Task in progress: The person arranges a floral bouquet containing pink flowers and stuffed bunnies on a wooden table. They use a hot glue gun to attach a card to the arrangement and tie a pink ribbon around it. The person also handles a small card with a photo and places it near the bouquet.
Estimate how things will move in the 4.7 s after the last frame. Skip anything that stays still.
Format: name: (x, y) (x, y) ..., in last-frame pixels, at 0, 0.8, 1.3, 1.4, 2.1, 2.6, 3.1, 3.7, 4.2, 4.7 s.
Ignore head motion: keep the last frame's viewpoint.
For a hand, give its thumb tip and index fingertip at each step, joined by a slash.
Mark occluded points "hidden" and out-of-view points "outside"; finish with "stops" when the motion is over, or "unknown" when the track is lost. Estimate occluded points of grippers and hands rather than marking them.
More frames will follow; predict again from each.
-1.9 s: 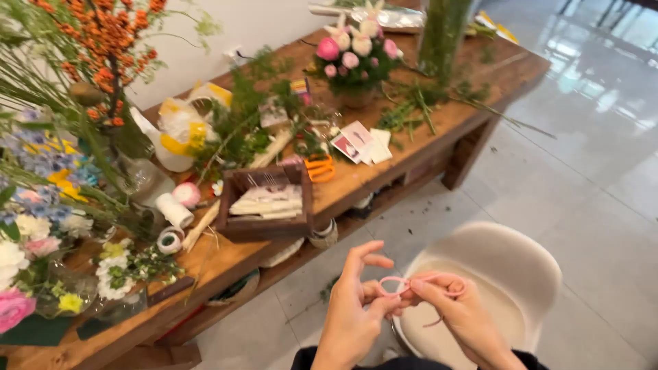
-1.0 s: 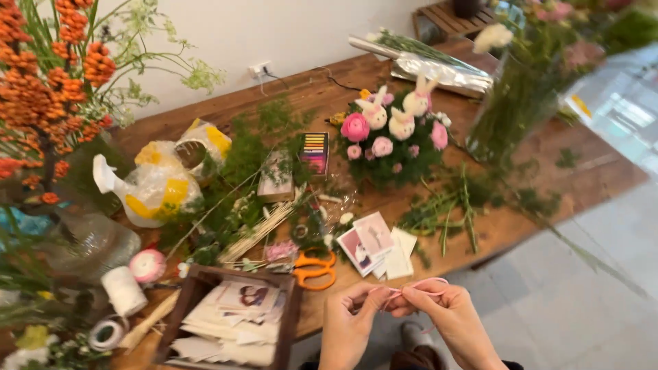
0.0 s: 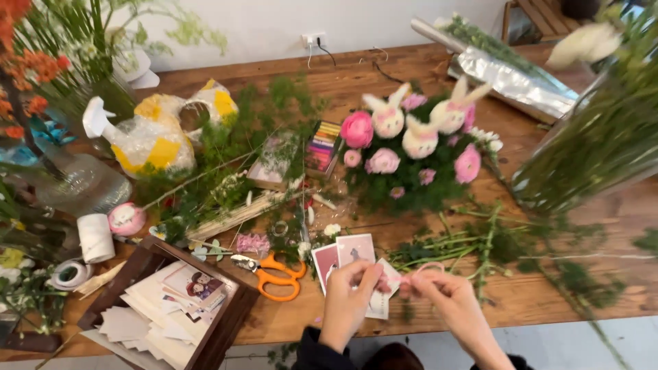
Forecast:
pink ribbon bow: (405, 277) (448, 287) (433, 270) (428, 269) (423, 253) (447, 272) (443, 265) stops
white 'Always Together' card: hidden (370, 289) (363, 255) (359, 262) (334, 284) (347, 279) (404, 240) (411, 202) (406, 195) (406, 196)
dark red card with couple picture: (326, 265) (326, 265) (333, 253) (332, 261) (335, 268) stops
white 'Love' card: hidden hidden (361, 269) (362, 279) (371, 280) stops
cream card with bordered text: (387, 283) (387, 283) (387, 283) (387, 283) (398, 278) (425, 265) stops
left hand: (380, 265)/(384, 285) (382, 301)/(355, 279) (352, 264)/(331, 245) (345, 274)/(324, 254) (346, 300)/(296, 282) (363, 299)/(314, 270) (389, 246)/(384, 232) (385, 200)/(386, 194) stops
right hand: (414, 276)/(404, 293) (459, 283)/(457, 282) (426, 278)/(436, 257) (423, 281)/(428, 263) (411, 267)/(411, 263) (447, 263)/(445, 261) (431, 251)/(427, 237) (433, 205)/(436, 202) (436, 191)/(440, 186) (436, 193)/(442, 186)

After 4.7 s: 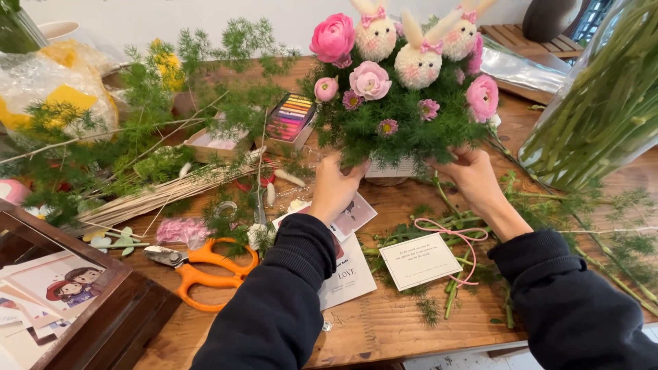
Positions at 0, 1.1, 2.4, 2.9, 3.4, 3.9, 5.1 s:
white 'Always Together' card: (394, 164) (396, 172) (396, 183) (393, 185) (394, 185) (394, 180) (393, 172)
left hand: (367, 168)/(366, 159) (372, 172)/(360, 160) (371, 178)/(361, 172) (359, 175)/(355, 175) (358, 173)/(355, 173) (362, 172)/(355, 162) (367, 164)/(352, 154)
right hand: (431, 165)/(438, 155) (433, 169)/(438, 159) (431, 173)/(434, 173) (424, 178)/(430, 182) (426, 177)/(433, 183) (425, 173)/(434, 178) (426, 176)/(429, 167)

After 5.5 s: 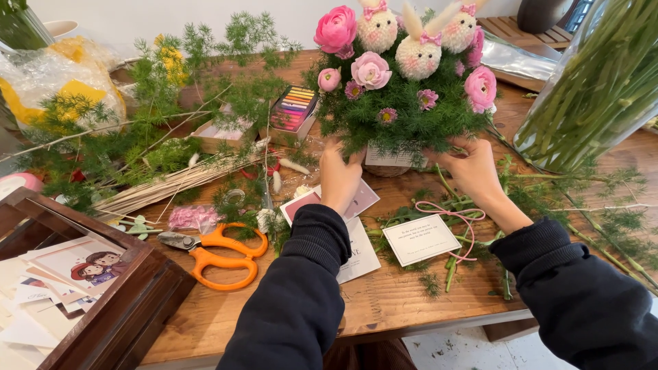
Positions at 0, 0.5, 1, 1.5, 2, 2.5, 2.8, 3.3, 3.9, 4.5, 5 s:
white 'Always Together' card: (395, 156) (395, 157) (394, 157) (395, 156) (395, 156) (394, 154) (393, 152) (396, 157) (396, 159) (359, 186) (240, 64)
left hand: (362, 154)/(357, 145) (363, 151)/(356, 141) (366, 152)/(355, 143) (346, 156)/(347, 153) (300, 122)/(298, 124) (329, 155)/(328, 151) (372, 151)/(361, 144) (368, 152)/(358, 154) (369, 151)/(351, 152) (333, 178)/(323, 176) (203, 59)/(201, 63)
right hand: (424, 159)/(430, 150) (426, 160)/(431, 151) (426, 152)/(428, 145) (425, 153)/(428, 146) (429, 157)/(433, 151) (425, 151)/(428, 144) (426, 153)/(431, 146) (439, 159)/(442, 149) (507, 132)/(505, 141) (478, 65)/(470, 74) (437, 63)/(424, 62)

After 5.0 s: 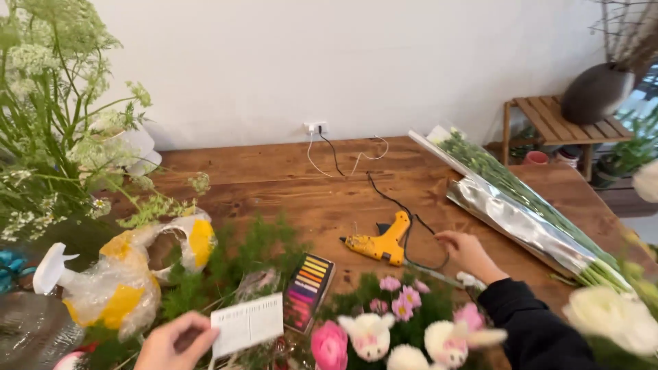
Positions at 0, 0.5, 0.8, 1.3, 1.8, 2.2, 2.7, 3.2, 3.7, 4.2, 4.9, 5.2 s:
white 'Always Together' card: (247, 324) (306, 217) (306, 195) (311, 187) (313, 194) (303, 183) (303, 184) (301, 184) (303, 185) (301, 185) (298, 186) (295, 173)
yellow hot glue gun: (382, 243) (376, 235) (382, 234) (419, 143) (380, 163) (377, 172) (369, 181) (366, 178) (370, 181) (371, 185) (379, 192) (388, 202)
left hand: (215, 332)/(212, 338) (282, 219)/(284, 222) (283, 207)/(287, 206) (291, 200)/(292, 197) (290, 197)/(289, 202) (285, 196)/(286, 194) (285, 196)/(287, 195) (286, 196)/(286, 197) (288, 196)/(289, 198) (284, 196)/(285, 198) (276, 198)/(279, 198) (273, 190)/(275, 193)
right hand: (447, 244)/(435, 237) (402, 240)/(375, 226) (404, 239)/(384, 233) (415, 175)/(413, 166) (375, 206)/(369, 190) (388, 209)/(378, 208) (380, 215)/(372, 216) (369, 215)/(371, 215) (372, 217)/(372, 217) (371, 222)/(373, 220) (386, 222)/(379, 219) (400, 225)/(400, 214)

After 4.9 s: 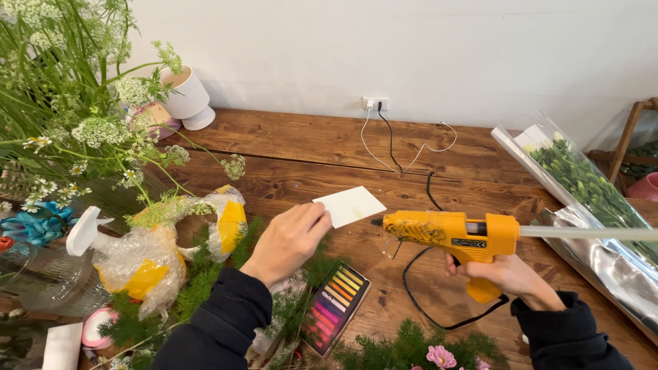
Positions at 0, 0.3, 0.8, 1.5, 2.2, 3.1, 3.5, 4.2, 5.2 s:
white 'Always Together' card: (351, 207) (349, 195) (356, 242) outside outside outside outside outside outside
yellow hot glue gun: (459, 235) (460, 232) (509, 254) (494, 308) hidden hidden hidden hidden hidden
left hand: (320, 217)/(324, 220) (317, 213)/(319, 217) (322, 258)/(324, 263) outside outside outside outside outside outside
right hand: (457, 269)/(448, 262) (469, 259)/(471, 245) (492, 266)/(530, 269) outside outside outside outside outside outside

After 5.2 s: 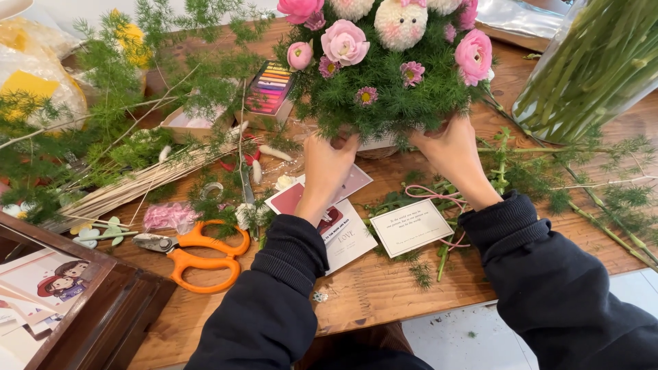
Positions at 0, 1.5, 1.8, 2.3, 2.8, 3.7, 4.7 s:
pink ribbon bow: (442, 197) (442, 197) (442, 197) (442, 197) (442, 197) (461, 164) (501, 249)
white 'Always Together' card: (382, 140) (387, 140) (388, 140) (389, 141) (387, 141) (397, 141) (397, 141)
cream card with bordered text: (411, 227) (411, 227) (411, 227) (411, 227) (411, 227) (411, 227) (465, 257)
left hand: (358, 142)/(358, 146) (352, 142)/(350, 143) (355, 140)/(354, 143) (356, 139)/(356, 147) (354, 139)/(354, 142) (346, 191)/(348, 181) (473, 241)/(460, 204)
right hand: (410, 122)/(424, 152) (401, 116)/(439, 93) (402, 120)/(434, 92) (413, 131)/(448, 97) (417, 135)/(451, 98) (475, 172)/(474, 167) (498, 255)/(490, 240)

